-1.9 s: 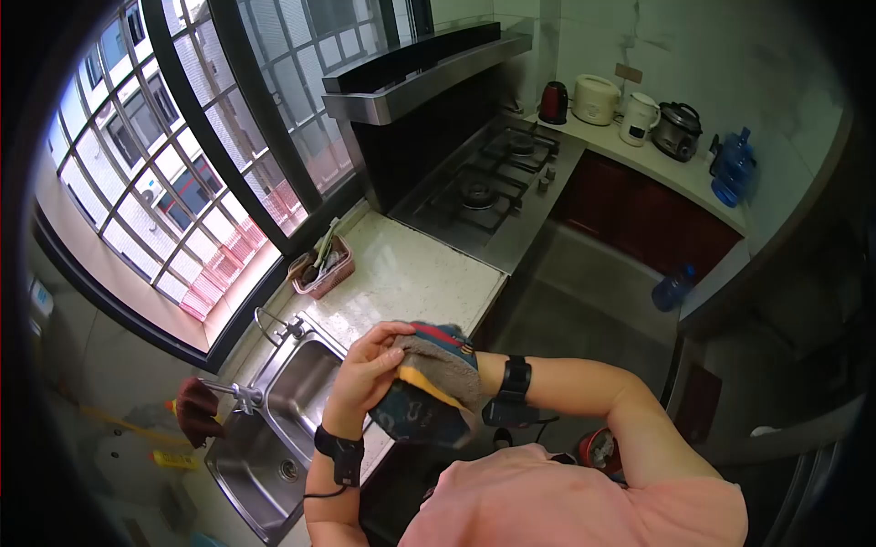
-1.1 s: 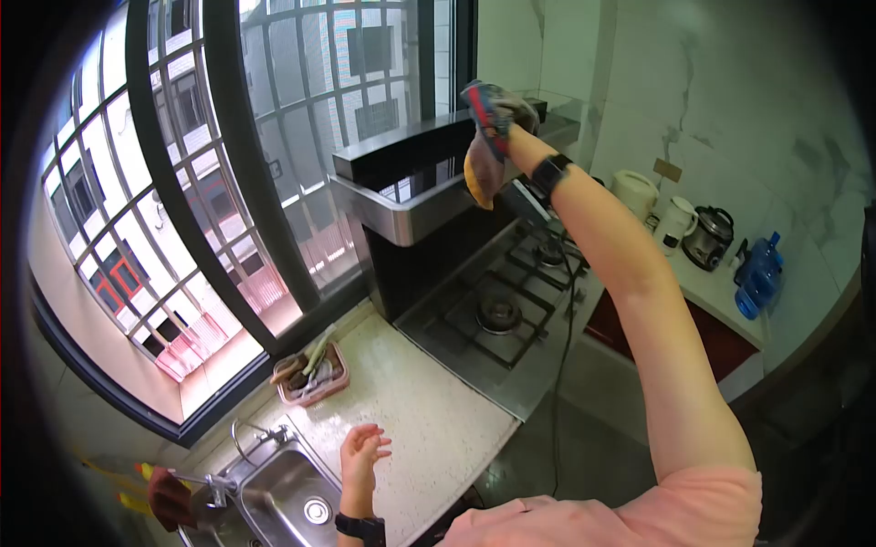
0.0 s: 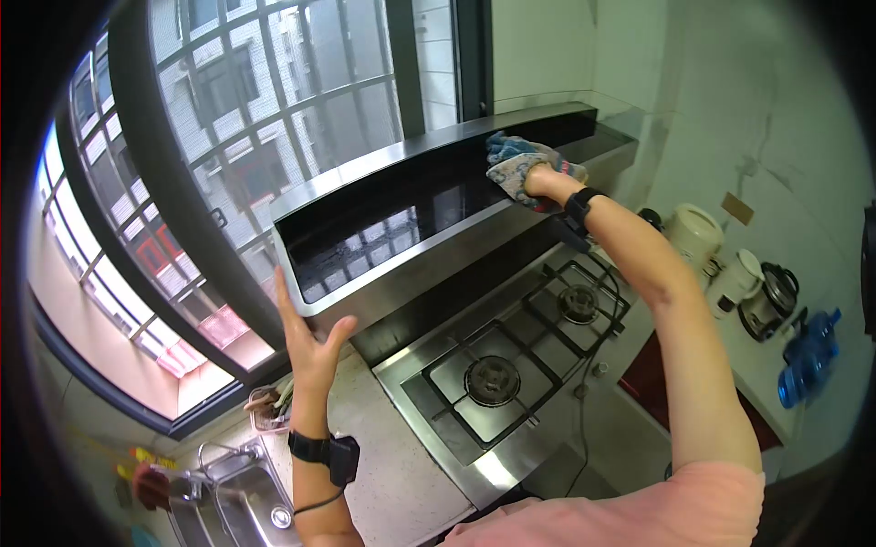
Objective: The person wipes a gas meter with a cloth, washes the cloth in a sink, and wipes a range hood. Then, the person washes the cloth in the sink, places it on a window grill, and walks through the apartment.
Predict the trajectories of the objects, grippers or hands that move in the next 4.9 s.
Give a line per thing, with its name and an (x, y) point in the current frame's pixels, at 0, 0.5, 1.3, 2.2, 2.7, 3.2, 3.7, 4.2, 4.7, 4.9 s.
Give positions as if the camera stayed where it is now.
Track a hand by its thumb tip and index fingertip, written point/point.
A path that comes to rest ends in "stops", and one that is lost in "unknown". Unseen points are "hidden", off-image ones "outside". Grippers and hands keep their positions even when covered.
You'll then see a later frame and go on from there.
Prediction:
grey and blue patterned cloth with yellow edge: (523, 167) (343, 227) (380, 187) (574, 128) (584, 140) (596, 153) (609, 170) (586, 199) (476, 252) (443, 283)
left hand: (348, 318)/(286, 272) (354, 307)/(315, 278) (350, 313)/(316, 276) (369, 294)/(335, 272) unknown
right hand: (499, 177)/(493, 173) (348, 270)/(325, 265) (433, 163)/(431, 160) (590, 111)/(589, 115) unknown

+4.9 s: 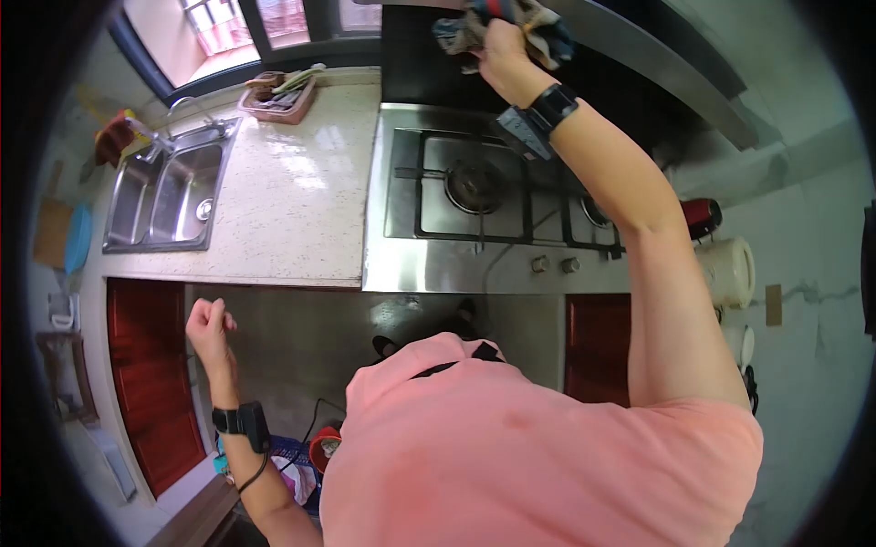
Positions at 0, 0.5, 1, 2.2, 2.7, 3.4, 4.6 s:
grey and blue patterned cloth with yellow edge: (504, 27) (527, 198) (567, 263) (596, 271) (573, 266) (583, 271) (649, 309)
left hand: (221, 299)/(213, 318) (274, 307)/(272, 308) (351, 299)/(350, 304) (350, 328)/(355, 336) (374, 322)/(376, 329) (377, 337)/(376, 344) (411, 311)/(408, 319)
right hand: (480, 18)/(473, 10) (569, 202)/(555, 178) (536, 267)/(541, 254) (615, 261)/(618, 260) (568, 272)/(572, 256) (599, 261)/(604, 256) (656, 304)/(648, 304)

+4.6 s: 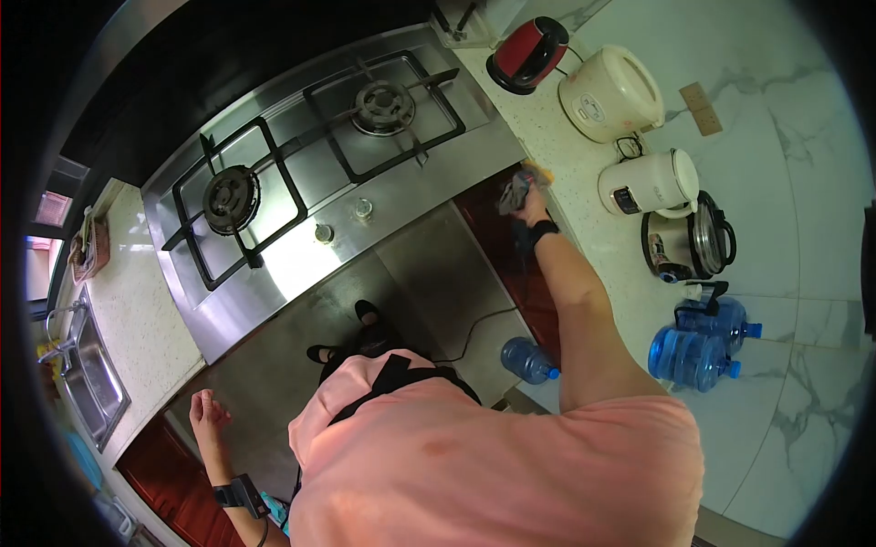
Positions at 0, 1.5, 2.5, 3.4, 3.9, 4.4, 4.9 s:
grey and blue patterned cloth with yellow edge: (521, 187) (302, 303) (320, 284) (412, 239) (420, 238) (271, 305) (215, 344)
left hand: (204, 390)/(212, 394) (208, 482)/(216, 480) (205, 464)/(216, 463) (211, 419)/(223, 422) (216, 421)/(228, 425) (218, 464)/(227, 464) (234, 515)/(241, 513)
right hand: (526, 178)/(518, 181) (288, 299)/(287, 299) (316, 286)/(313, 279) (401, 230)/(402, 231) (407, 239)/(407, 240) (278, 315)/(276, 297) (227, 352)/(221, 338)

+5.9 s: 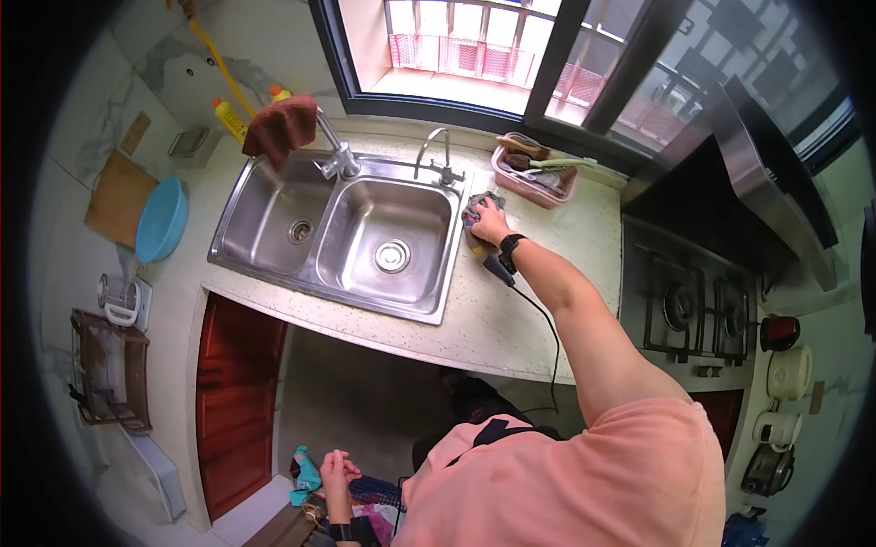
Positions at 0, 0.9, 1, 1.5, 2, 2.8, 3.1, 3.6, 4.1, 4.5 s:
grey and blue patterned cloth with yellow edge: (479, 219) (303, 283) (279, 274) (240, 214) (247, 213) (282, 194) (286, 203) (281, 202) (288, 196) (283, 213)
left hand: (334, 451)/(345, 456) (251, 276)/(264, 277) (253, 260)/(270, 264) (235, 202)/(236, 202) (245, 194)/(245, 199) (269, 182)/(274, 188) (274, 192)/(278, 191) (265, 205)/(268, 201) (283, 191)/(289, 198) (278, 203)/(284, 203)
right hand: (476, 225)/(476, 213) (326, 282)/(318, 269) (298, 268)/(290, 260) (323, 185)/(333, 166) (325, 192)/(340, 168) (296, 195)/(280, 213) (304, 197)/(296, 206) (298, 196)/(293, 202) (285, 191)/(282, 198) (292, 200)/(288, 204)

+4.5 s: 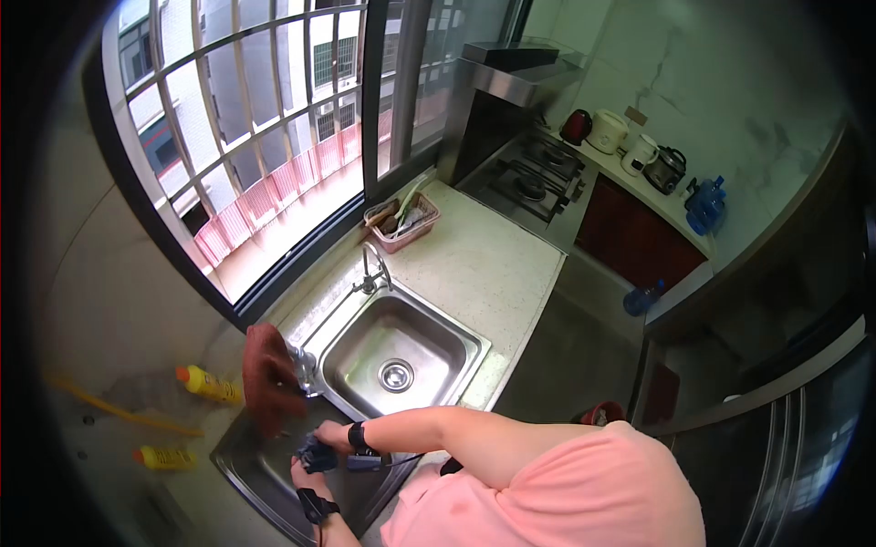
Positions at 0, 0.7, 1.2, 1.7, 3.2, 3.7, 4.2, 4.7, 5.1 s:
left hand: (302, 455)/(303, 449) (296, 444)/(303, 444) (294, 437)/(305, 436) (291, 444)/(294, 445) (319, 459)/(305, 435) (308, 450)/(295, 445) (303, 468)/(297, 469) (291, 442)/(283, 437) (303, 429)/(304, 431)
right hand: (308, 437)/(309, 444) (301, 445)/(308, 453) (304, 429)/(303, 442) (305, 448)/(310, 455) (300, 437)/(303, 437) (313, 442)/(300, 429) (299, 433)/(292, 428) (291, 426)/(295, 427) (297, 432)/(304, 442)

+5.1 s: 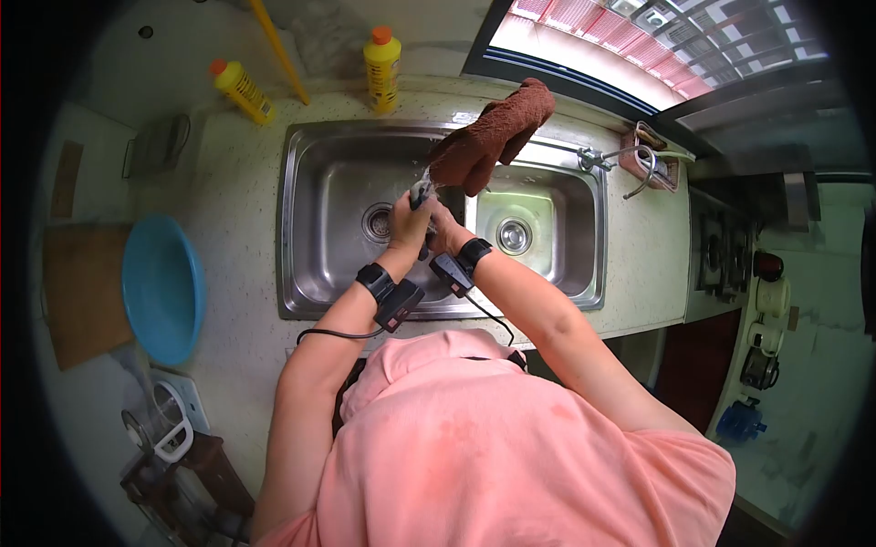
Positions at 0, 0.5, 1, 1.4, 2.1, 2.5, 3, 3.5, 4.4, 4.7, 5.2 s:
grey and blue patterned cloth with yellow edge: (423, 212) (412, 211) (419, 218) (412, 221) (405, 209) (424, 202) (416, 218) (423, 229) (421, 225) (413, 210) (422, 226)
left hand: (433, 197)/(427, 198) (405, 184)/(392, 183) (423, 209)/(417, 189) (415, 198)/(410, 209) (402, 248)/(386, 220) (415, 226)/(400, 207) (427, 229)/(421, 208) (411, 229)/(426, 212) (411, 189)/(410, 187) (410, 185)/(414, 188) (417, 231)/(418, 208)
right hand: (419, 192)/(408, 204) (411, 218)/(416, 205) (421, 196)/(400, 207) (410, 206)/(397, 216) (415, 189)/(412, 193) (448, 193)/(443, 178) (484, 171)/(476, 178) (448, 199)/(424, 216) (410, 222)/(408, 244) (418, 241)/(423, 234) (420, 257)/(419, 247)

